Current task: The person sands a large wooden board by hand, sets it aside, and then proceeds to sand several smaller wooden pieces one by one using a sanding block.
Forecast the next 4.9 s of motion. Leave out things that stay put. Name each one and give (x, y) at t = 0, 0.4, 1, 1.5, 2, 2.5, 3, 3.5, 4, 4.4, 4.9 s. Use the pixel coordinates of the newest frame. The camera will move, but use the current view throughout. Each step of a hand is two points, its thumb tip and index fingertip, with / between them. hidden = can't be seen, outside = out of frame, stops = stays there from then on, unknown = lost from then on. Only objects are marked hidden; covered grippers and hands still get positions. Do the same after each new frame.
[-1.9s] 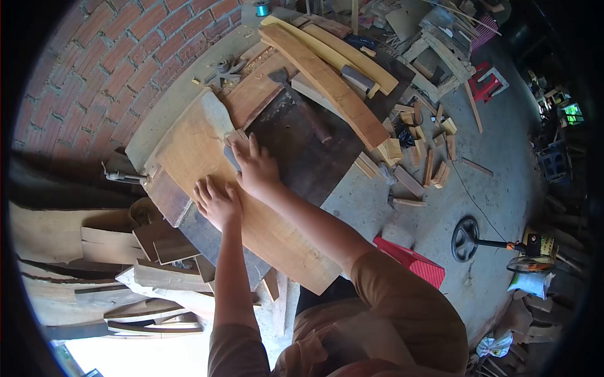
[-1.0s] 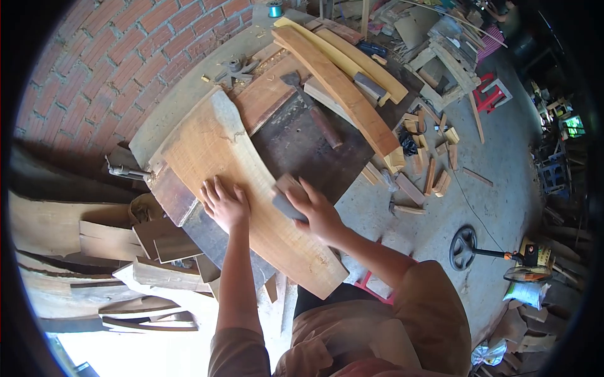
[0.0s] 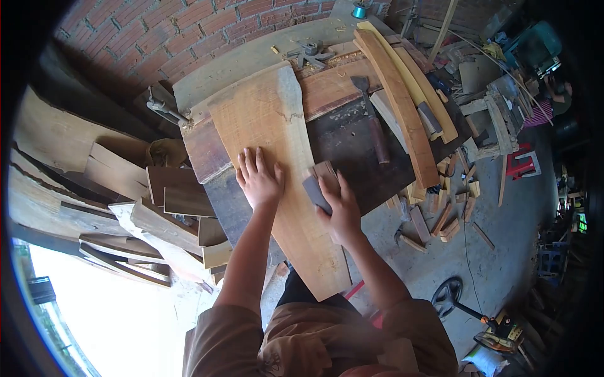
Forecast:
wooden sanding block with grey sandpaper: (322, 188) (318, 178) (322, 183) (354, 267) (307, 107) (335, 209) (300, 77) (318, 168) (298, 83) (305, 130) (304, 102)
right hand: (320, 207)/(321, 178) (318, 199)/(318, 169) (320, 203)/(322, 173) (350, 287)/(358, 262) (301, 124)/(310, 97) (329, 224)/(336, 193) (294, 90)/(303, 67) (313, 185)/(320, 153) (293, 96)/(300, 70) (302, 150)/(306, 119) (298, 117)/(308, 90)

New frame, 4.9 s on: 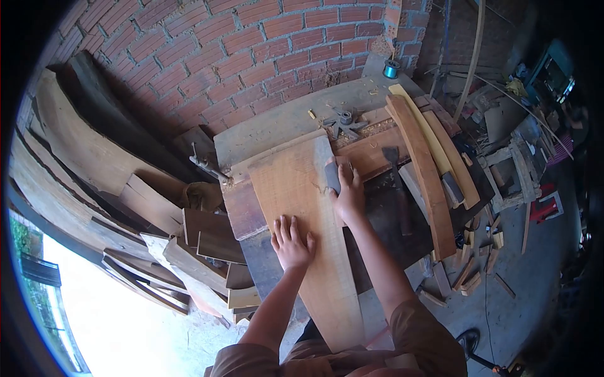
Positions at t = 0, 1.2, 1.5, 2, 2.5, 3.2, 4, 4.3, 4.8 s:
wooden sanding block with grey sandpaper: (338, 176) (360, 293) (353, 268) (361, 290) (342, 230) (359, 306) (364, 317) (332, 198) (361, 332)
right hand: (332, 190)/(342, 165) (353, 302)/(363, 277) (347, 277)/(355, 251) (355, 299)/(365, 275) (337, 240)/(345, 213) (356, 318)/(359, 298) (360, 328)/(366, 309) (328, 211)/(334, 185) (358, 341)/(364, 323)

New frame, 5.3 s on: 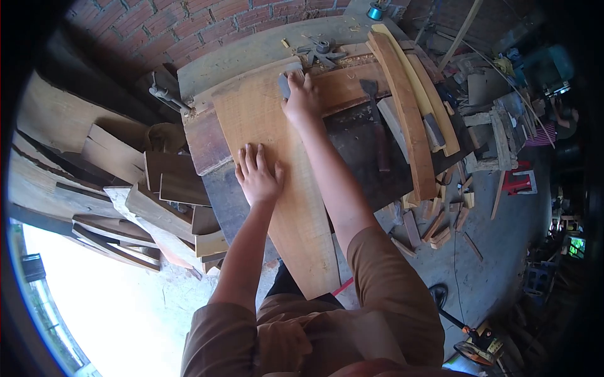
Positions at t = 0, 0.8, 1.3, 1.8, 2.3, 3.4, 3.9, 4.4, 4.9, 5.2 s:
wooden sanding block with grey sandpaper: (290, 87) (317, 209) (320, 212) (317, 217) (300, 171) (309, 152) (292, 85) (298, 193) (258, 63) (294, 207)
right hand: (287, 100)/(293, 73) (307, 221)/(323, 183) (316, 217)/(331, 176) (309, 223)/(321, 192) (292, 176)/(300, 149) (299, 158)/(307, 132) (283, 91)/(291, 72) (290, 204)/(293, 175) (249, 68)/(256, 50) (288, 222)/(289, 194)

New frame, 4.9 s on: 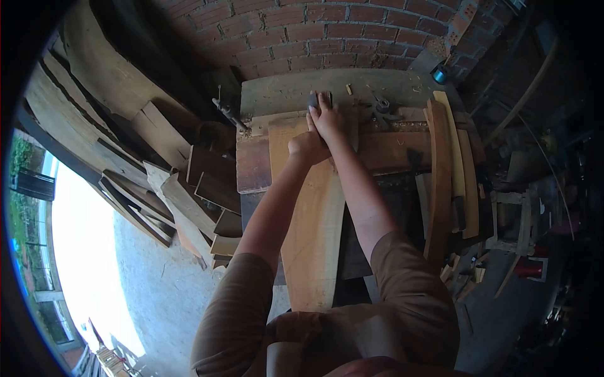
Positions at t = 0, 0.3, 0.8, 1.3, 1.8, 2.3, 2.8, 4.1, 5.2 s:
wooden sanding block with grey sandpaper: (319, 107) (313, 250) (296, 127) (301, 265) (274, 118) (298, 255) (299, 140) (322, 246) (329, 250)
left hand: (337, 150)/(304, 116) (328, 298)/(297, 262) (318, 173)/(284, 139) (321, 308)/(289, 274) (292, 156)/(258, 126) (322, 303)/(289, 268) (317, 190)/(285, 150) (334, 295)/(313, 258) (340, 297)/(320, 259)
right hand: (310, 109)/(320, 93) (303, 260)/(312, 239) (291, 131)/(299, 115) (293, 275)/(298, 255) (266, 122)/(272, 106) (297, 270)/(300, 248) (295, 148)/(300, 137) (320, 260)/(322, 244) (329, 265)/(332, 247)

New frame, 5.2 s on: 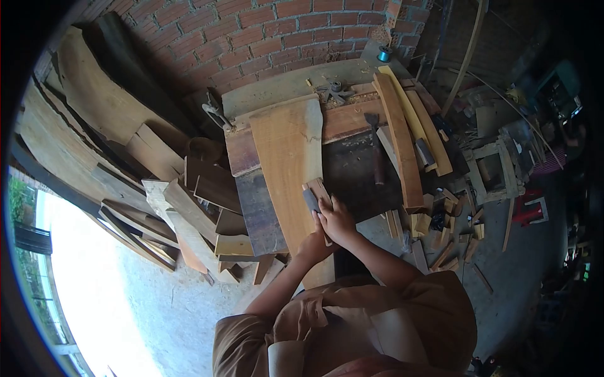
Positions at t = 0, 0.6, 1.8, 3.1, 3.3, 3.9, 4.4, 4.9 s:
wooden sanding block with grey sandpaper: (317, 201) (317, 202) (354, 204) (328, 169) (322, 126) (327, 185) (317, 146) (327, 194)
left hand: (339, 242)/(311, 212) (298, 251)/(292, 252) (293, 251)/(303, 255) (303, 180)/(287, 163) stops
right hand: (321, 215)/(320, 198) (316, 223)/(319, 196) (347, 220)/(357, 197) (323, 185)/(333, 163) (315, 138)/(326, 120) (321, 201)/(328, 178) (313, 163)/(320, 141) (321, 204)/(334, 182)

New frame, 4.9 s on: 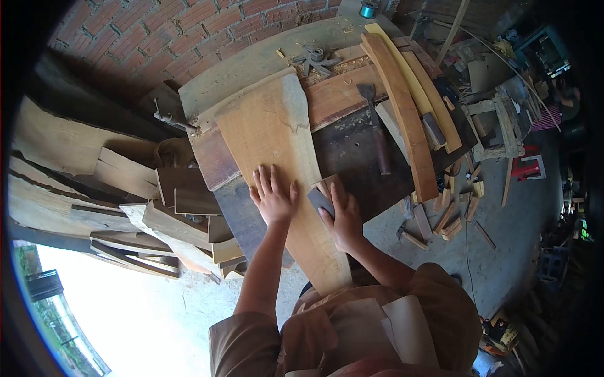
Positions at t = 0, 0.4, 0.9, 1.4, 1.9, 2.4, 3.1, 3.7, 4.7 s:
wooden sanding block with grey sandpaper: (327, 200) (311, 137) (330, 212) (298, 104) (333, 220) (317, 147) (301, 105) (318, 160) (301, 91)
right hand: (322, 212)/(334, 184) (305, 143)/(317, 120) (329, 227)/(335, 201) (290, 117)/(299, 97) (329, 236)/(332, 216) (311, 158)/(318, 144) (297, 117)/(302, 97) (313, 171)/(316, 147) (294, 102)/(301, 82)

